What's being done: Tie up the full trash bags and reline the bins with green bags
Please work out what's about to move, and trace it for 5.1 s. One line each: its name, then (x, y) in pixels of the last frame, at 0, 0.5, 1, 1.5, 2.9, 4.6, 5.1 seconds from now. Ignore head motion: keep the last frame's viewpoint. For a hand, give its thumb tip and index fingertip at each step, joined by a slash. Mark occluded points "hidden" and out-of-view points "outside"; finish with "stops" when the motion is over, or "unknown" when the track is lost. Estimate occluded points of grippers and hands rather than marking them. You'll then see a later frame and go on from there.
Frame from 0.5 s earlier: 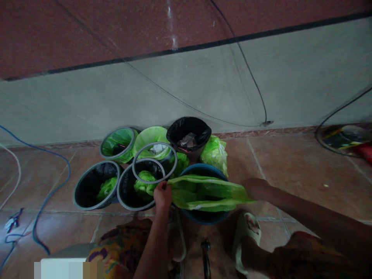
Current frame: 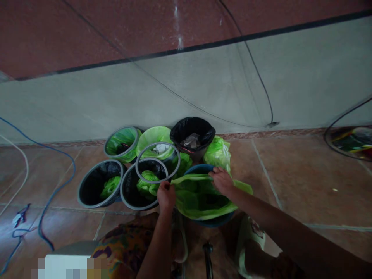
left hand: (171, 186)/(171, 187) (170, 187)/(171, 187) (165, 191)/(169, 187) (198, 174)/(199, 175) (181, 173)/(181, 176) unknown
right hand: (212, 181)/(209, 179) (206, 181)/(203, 177) (209, 172)/(209, 174) (209, 173)/(205, 173) (221, 172)/(220, 175) (232, 194)/(229, 194) (233, 204)/(233, 203)

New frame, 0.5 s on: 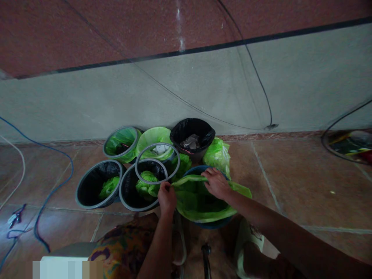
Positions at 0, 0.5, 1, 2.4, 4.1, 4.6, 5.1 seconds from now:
left hand: (170, 188)/(171, 188) (165, 192)/(168, 188) (198, 176)/(199, 176) (181, 174)/(180, 177) unknown
right hand: (206, 182)/(202, 178) (209, 174)/(209, 176) (209, 174)/(205, 174) (221, 174)/(219, 176) (232, 195)/(229, 196) (233, 206)/(233, 205) (228, 221)/(228, 226)

